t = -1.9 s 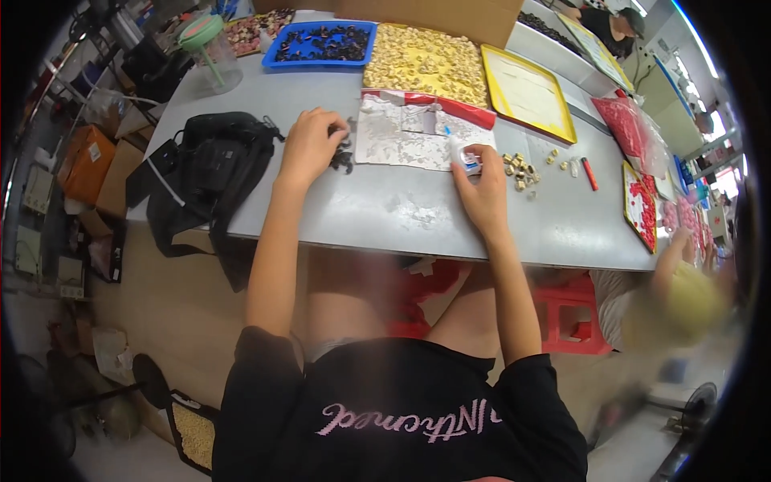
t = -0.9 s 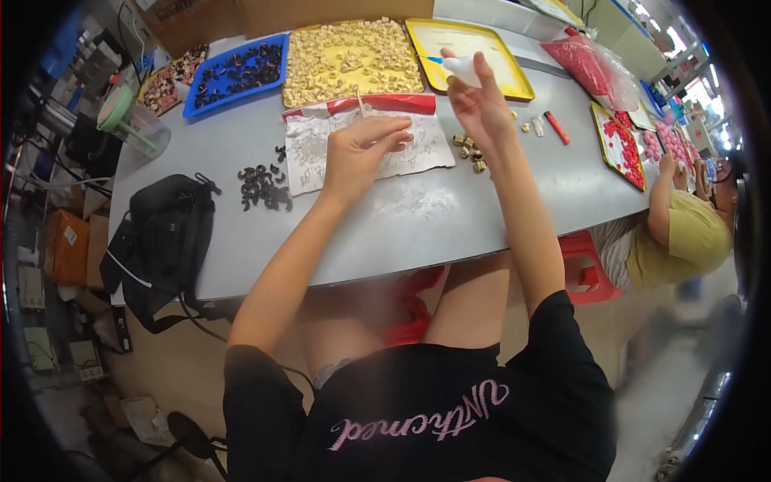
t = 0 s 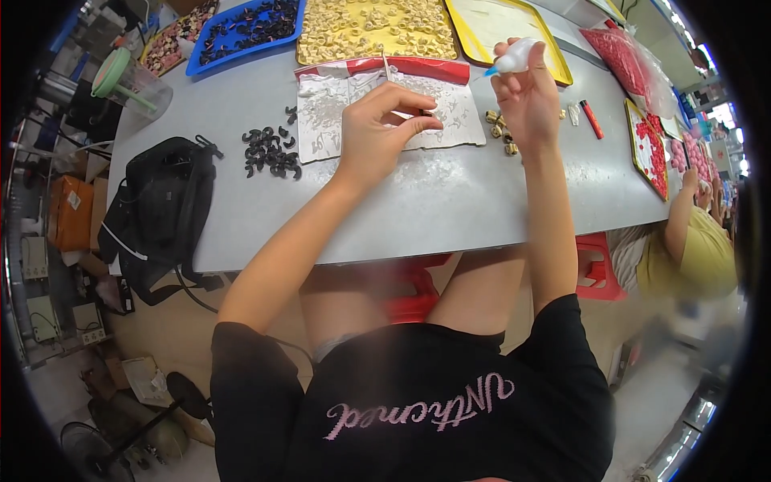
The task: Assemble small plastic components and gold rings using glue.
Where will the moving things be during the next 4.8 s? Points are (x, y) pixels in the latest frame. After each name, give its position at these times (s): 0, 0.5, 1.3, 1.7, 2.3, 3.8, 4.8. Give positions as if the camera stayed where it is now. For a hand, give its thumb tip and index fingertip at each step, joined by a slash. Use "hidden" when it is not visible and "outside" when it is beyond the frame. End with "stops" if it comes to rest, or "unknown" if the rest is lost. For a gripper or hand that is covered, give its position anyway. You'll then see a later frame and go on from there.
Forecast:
white glue bottle with blue nozzle: (514, 58) (480, 72) (479, 73) (480, 72) (483, 71) (484, 70) (443, 129)
small black curved plastic piece: (428, 113) (427, 113) (428, 116) (429, 116) (432, 119) (432, 119) (401, 100)
left hand: (431, 122)/(434, 108) (443, 128)/(424, 92) (444, 129)/(421, 91) (446, 129)/(418, 87) (449, 135)/(420, 89) (450, 134)/(420, 92) (419, 108)/(390, 86)
right hand: (549, 47)/(510, 41) (498, 50)/(477, 61) (498, 51)/(478, 61) (497, 50)/(480, 61) (501, 49)/(483, 58) (500, 51)/(480, 58) (475, 110)/(491, 100)

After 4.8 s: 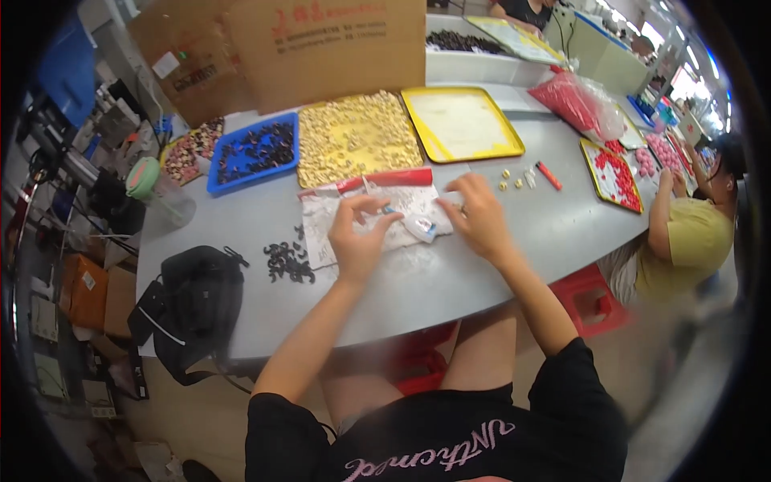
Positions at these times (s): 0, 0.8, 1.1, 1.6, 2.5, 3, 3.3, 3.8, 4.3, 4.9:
small black curved plastic piece: (383, 211) (382, 210) (382, 213) (381, 212) (380, 214) (391, 220) (394, 224) (399, 227) (404, 231) (414, 234)
small pale gold ring piece: hidden hidden (400, 187) (395, 197) (387, 211) (397, 219) (399, 222) (404, 227) (409, 230) (419, 232)
left hand: (398, 214)/(373, 202) (395, 213)/(374, 203) (393, 217)/(372, 206) (394, 218)/(366, 203) (395, 220)/(369, 204) (403, 227)/(386, 210) (406, 229)/(390, 212) (411, 232)/(399, 214) (412, 236)/(404, 221) (419, 236)/(414, 227)
right hand: (443, 205)/(454, 193) (466, 153)/(465, 149) (405, 195)/(407, 183) (405, 203)/(400, 195) (400, 212)/(393, 206) (404, 219)/(401, 206) (411, 220)/(405, 203) (413, 226)/(408, 202) (416, 232)/(407, 207) (424, 231)/(416, 207)

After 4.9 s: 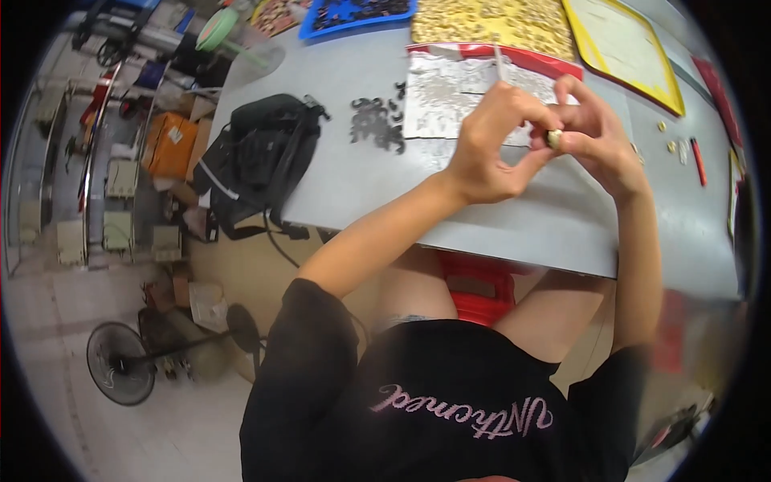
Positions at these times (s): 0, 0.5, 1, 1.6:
small black curved plastic piece: (547, 139) (548, 130) (532, 125) (532, 113)
small pale gold ring piece: (554, 139) (556, 129) (539, 123) (534, 108)
left hand: (552, 144)/(551, 128) (547, 143)/(548, 119) (537, 138)/(533, 112) (527, 108)/(544, 97)
right hand: (562, 140)/(559, 105) (560, 129)/(560, 100) (545, 117)/(550, 107) (540, 120)/(533, 98)

